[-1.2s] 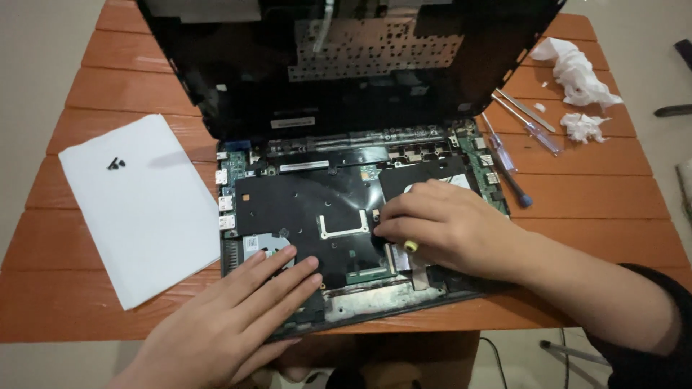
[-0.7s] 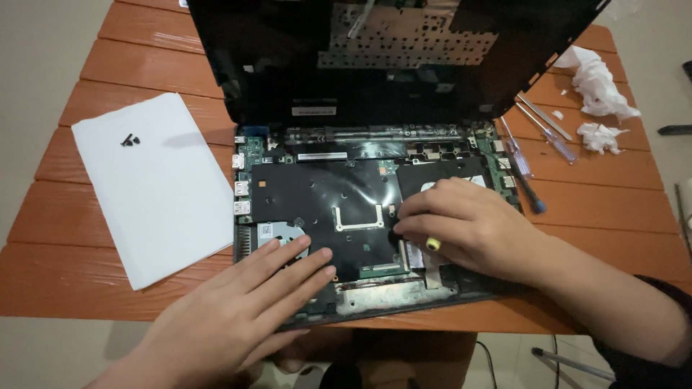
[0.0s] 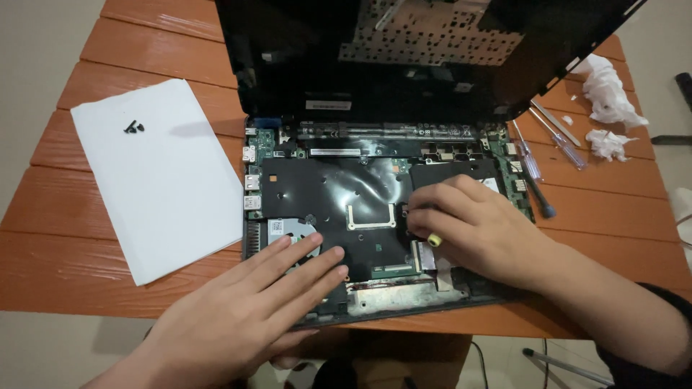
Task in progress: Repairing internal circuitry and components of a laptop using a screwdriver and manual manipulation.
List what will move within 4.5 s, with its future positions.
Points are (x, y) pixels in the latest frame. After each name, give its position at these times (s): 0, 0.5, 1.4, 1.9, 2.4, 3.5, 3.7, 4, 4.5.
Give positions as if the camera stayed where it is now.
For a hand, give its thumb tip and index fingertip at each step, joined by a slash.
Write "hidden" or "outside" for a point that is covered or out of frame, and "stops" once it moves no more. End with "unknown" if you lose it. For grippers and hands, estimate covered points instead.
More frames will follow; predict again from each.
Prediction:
black screwdriver with yellow cap: (432, 239) (426, 243) (432, 243) (429, 248) (444, 241) (430, 244) (429, 245) (432, 239) (501, 219)
left hand: (315, 336)/(345, 272) (307, 338)/(344, 272) (308, 335)/(343, 272) (311, 335)/(344, 271) (312, 335)/(343, 271) (307, 337)/(342, 272) (308, 340)/(342, 272) (308, 339)/(342, 272) (329, 354)/(354, 277)
right hand: (420, 228)/(414, 221) (428, 229)/(407, 218) (414, 229)/(411, 224) (412, 235)/(403, 226) (421, 231)/(413, 222) (423, 236)/(407, 220) (422, 231)/(404, 221) (412, 236)/(411, 224) (505, 230)/(456, 210)

